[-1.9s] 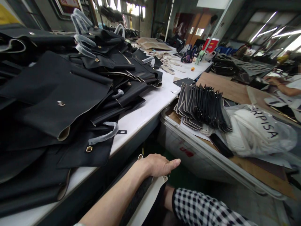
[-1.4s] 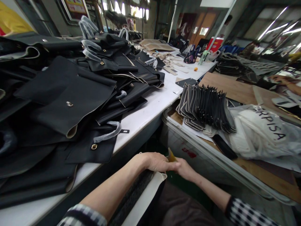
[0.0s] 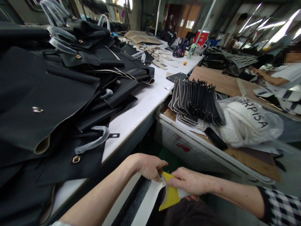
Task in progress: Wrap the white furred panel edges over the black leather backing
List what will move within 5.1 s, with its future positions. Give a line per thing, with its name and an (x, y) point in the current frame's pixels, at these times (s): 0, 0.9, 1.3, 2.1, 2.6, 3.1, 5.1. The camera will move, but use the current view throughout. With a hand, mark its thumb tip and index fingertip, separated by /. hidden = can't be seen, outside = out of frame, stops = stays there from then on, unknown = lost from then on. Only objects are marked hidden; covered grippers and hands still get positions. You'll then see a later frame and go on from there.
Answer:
white striped panel with black leather backing: (136, 202) (143, 197) (146, 192) (141, 203) (133, 197) (135, 198) (147, 186)
yellow scraper tool with curved edge: (173, 192) (176, 194) (174, 194) (160, 189) (156, 195) (163, 168) hidden
left hand: (157, 185)/(168, 164) (166, 180)/(174, 167) (163, 179)/(173, 174) (169, 172)/(164, 162) (157, 169)/(152, 159) (155, 173)/(151, 163) (138, 164)/(143, 163)
right hand: (169, 182)/(175, 193) (170, 180)/(176, 197) (168, 180)/(175, 199) (161, 173)/(159, 199) (154, 192)/(157, 217) (157, 165)/(158, 174) unknown

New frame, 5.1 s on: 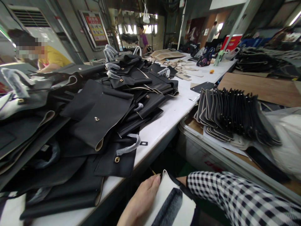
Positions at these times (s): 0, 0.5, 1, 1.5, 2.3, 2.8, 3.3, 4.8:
white striped panel with black leather backing: (169, 204) (165, 202) (161, 201) (162, 200) (163, 203) (162, 203) (164, 204) (161, 211)
yellow scraper tool with curved edge: hidden hidden hidden (172, 163) (162, 166) (162, 168) (164, 170) (178, 176)
left hand: (161, 176)/(165, 176) (161, 173)/(160, 165) (163, 175)/(161, 163) (164, 173)/(154, 159) (163, 175)/(161, 167) (161, 174)/(162, 171) (160, 174)/(161, 169) (165, 172)/(169, 171)

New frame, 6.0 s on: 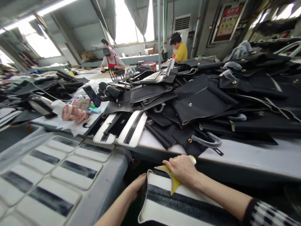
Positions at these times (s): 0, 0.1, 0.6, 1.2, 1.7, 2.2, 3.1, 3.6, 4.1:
white striped panel with black leather backing: hidden hidden (189, 209) (195, 209) (194, 208) (196, 211) hidden hidden (183, 186)
yellow scraper tool with curved edge: (172, 176) (170, 174) (164, 174) (162, 177) (163, 178) (164, 178) hidden hidden hidden
right hand: (164, 162)/(173, 167) (161, 160)/(170, 165) (148, 165)/(160, 167) (145, 170)/(159, 170) stops

